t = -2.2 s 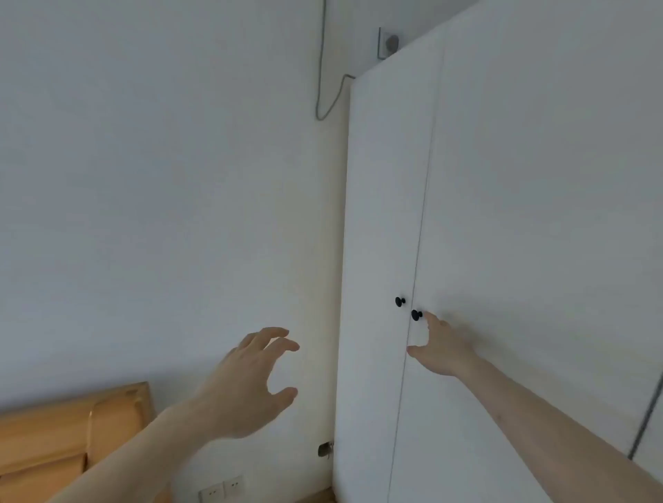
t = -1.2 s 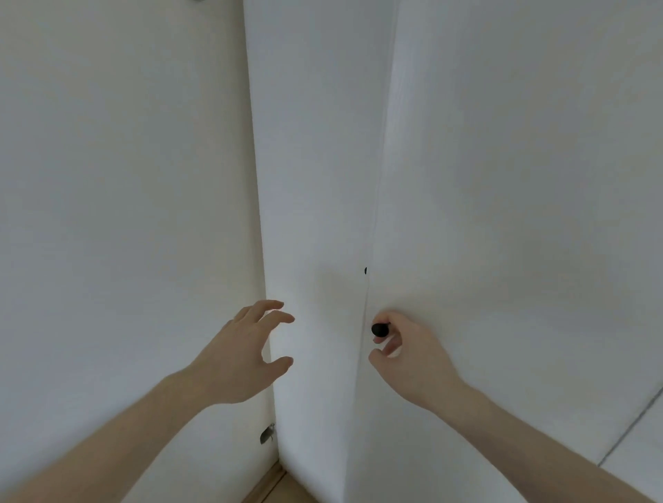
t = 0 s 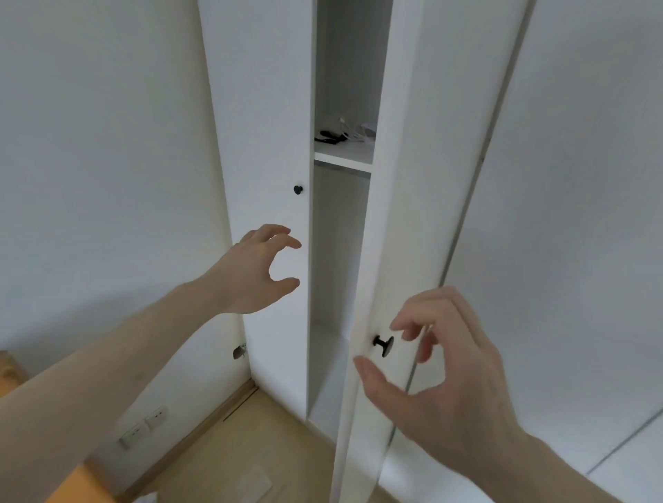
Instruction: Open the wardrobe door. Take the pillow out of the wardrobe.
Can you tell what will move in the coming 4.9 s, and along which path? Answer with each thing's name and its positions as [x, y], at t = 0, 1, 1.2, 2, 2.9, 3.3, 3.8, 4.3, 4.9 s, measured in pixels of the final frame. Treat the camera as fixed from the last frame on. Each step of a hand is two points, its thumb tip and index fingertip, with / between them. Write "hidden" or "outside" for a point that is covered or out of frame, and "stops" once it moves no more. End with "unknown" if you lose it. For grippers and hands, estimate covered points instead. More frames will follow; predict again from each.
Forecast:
white wardrobe door with black knob: [414, 228] [385, 476] stops
white wardrobe door with black knob: [264, 197] [264, 197] [270, 183] [262, 193] [192, 220] [177, 216] stops
left hand: [295, 279]/[297, 243] [257, 238]/[266, 212] [279, 216]/[290, 189] [263, 215]/[264, 203] [138, 207]/[106, 174] [189, 229]/[184, 196] [271, 278]/[281, 265] [300, 307]/[307, 298] [329, 358]/[337, 349]
right hand: [361, 358]/[394, 330] [276, 278]/[299, 258] [289, 261]/[313, 242] [291, 280]/[310, 268] [221, 278]/[232, 262] [241, 280]/[254, 266] [315, 308]/[330, 299] [345, 336]/[362, 341] [380, 376]/[401, 367]

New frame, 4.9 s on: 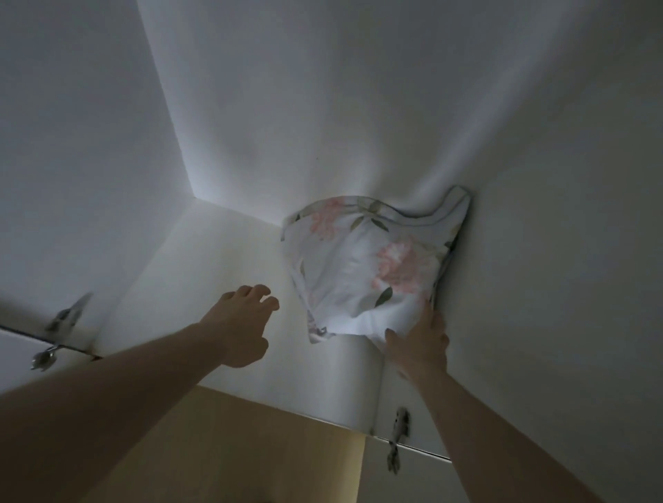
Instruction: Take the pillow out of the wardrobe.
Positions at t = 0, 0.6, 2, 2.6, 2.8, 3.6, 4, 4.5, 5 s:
floral pillow: [368, 270] [364, 264] [319, 290] [326, 306] [319, 308] [240, 437] outside hidden hidden
left hand: [266, 338]/[278, 300] [289, 309]/[301, 282] [317, 247]/[352, 231] [292, 283]/[310, 270] [284, 291]/[299, 277] [169, 417]/[203, 336] unknown
right hand: [390, 331]/[430, 300] [380, 291]/[430, 287] [318, 320]/[319, 328] [344, 338]/[364, 269] [343, 329]/[350, 274] [287, 428]/[246, 348] unknown

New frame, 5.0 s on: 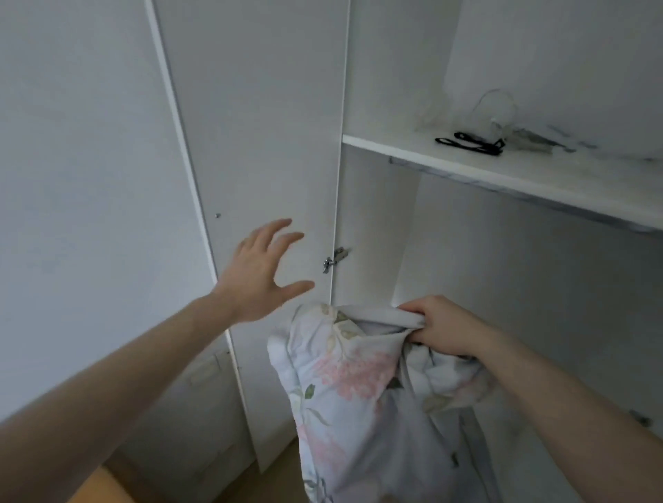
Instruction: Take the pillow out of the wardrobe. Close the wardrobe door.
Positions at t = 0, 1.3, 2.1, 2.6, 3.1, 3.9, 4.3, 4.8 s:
white wardrobe door with black knob: [269, 207] [366, 153] [397, 169] [405, 182] stops
floral pillow: [373, 404] [452, 391] [447, 387] [444, 384] [414, 408] outside outside outside
left hand: [312, 285]/[299, 235] [418, 204]/[402, 142] [473, 219]/[478, 164] [431, 357]/[477, 306] [406, 350]/[397, 335] outside outside outside
right hand: [406, 339]/[391, 325] [483, 352]/[474, 332] [486, 361]/[484, 344] [486, 346]/[475, 324] [434, 358]/[424, 338] outside unknown

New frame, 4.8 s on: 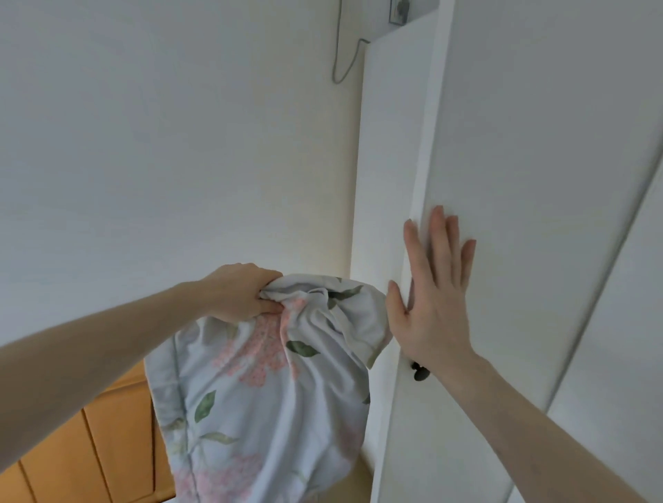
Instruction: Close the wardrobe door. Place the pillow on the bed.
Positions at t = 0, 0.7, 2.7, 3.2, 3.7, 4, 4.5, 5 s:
white wardrobe door with black knob: [513, 259] [486, 241] [486, 296] stops
floral pillow: [264, 389] [255, 332] [250, 376] [111, 406] outside outside outside outside
left hand: [284, 304]/[277, 298] [273, 268]/[262, 266] [217, 311]/[214, 312] [23, 342]/[3, 352] outside outside outside outside
right hand: [397, 280]/[417, 219] [392, 269]/[407, 235] [312, 401]/[324, 408] unknown

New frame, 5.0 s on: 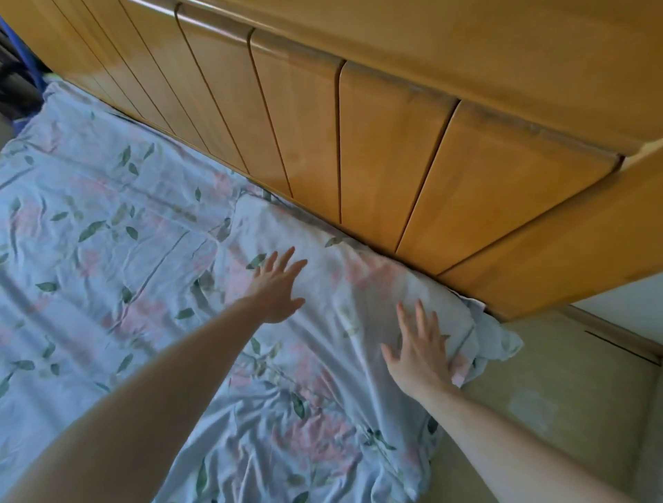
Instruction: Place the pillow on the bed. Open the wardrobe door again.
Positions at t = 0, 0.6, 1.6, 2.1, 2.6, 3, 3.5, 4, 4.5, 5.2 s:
left hand: [306, 300]/[305, 258] [301, 287]/[277, 259] [344, 344]/[346, 306] outside/[550, 436] unknown
right hand: [382, 340]/[400, 301] [378, 335]/[409, 298] [404, 352]/[423, 318] outside unknown

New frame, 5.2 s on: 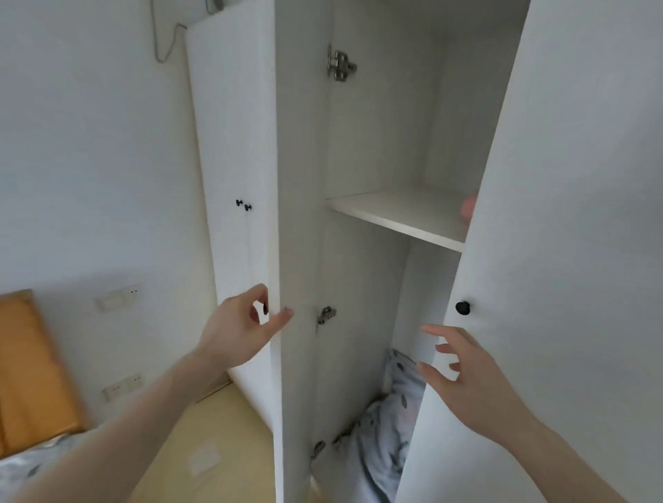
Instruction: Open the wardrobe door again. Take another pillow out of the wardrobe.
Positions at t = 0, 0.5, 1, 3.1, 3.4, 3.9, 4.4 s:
white wardrobe door with black knob: [298, 270] [252, 269] [267, 271] stops
white wardrobe door with black knob: [559, 280] [559, 280] [559, 280] [513, 480] [532, 484] stops
left hand: [291, 308]/[268, 311] [201, 297]/[190, 301] [259, 331]/[265, 307] [329, 388]/[347, 370] [322, 396]/[339, 380] [341, 399]/[356, 383] [339, 389]/[347, 375]
right hand: [423, 364]/[420, 331] [379, 372]/[375, 344] [373, 361]/[374, 339] outside outside outside [403, 412]/[415, 397]

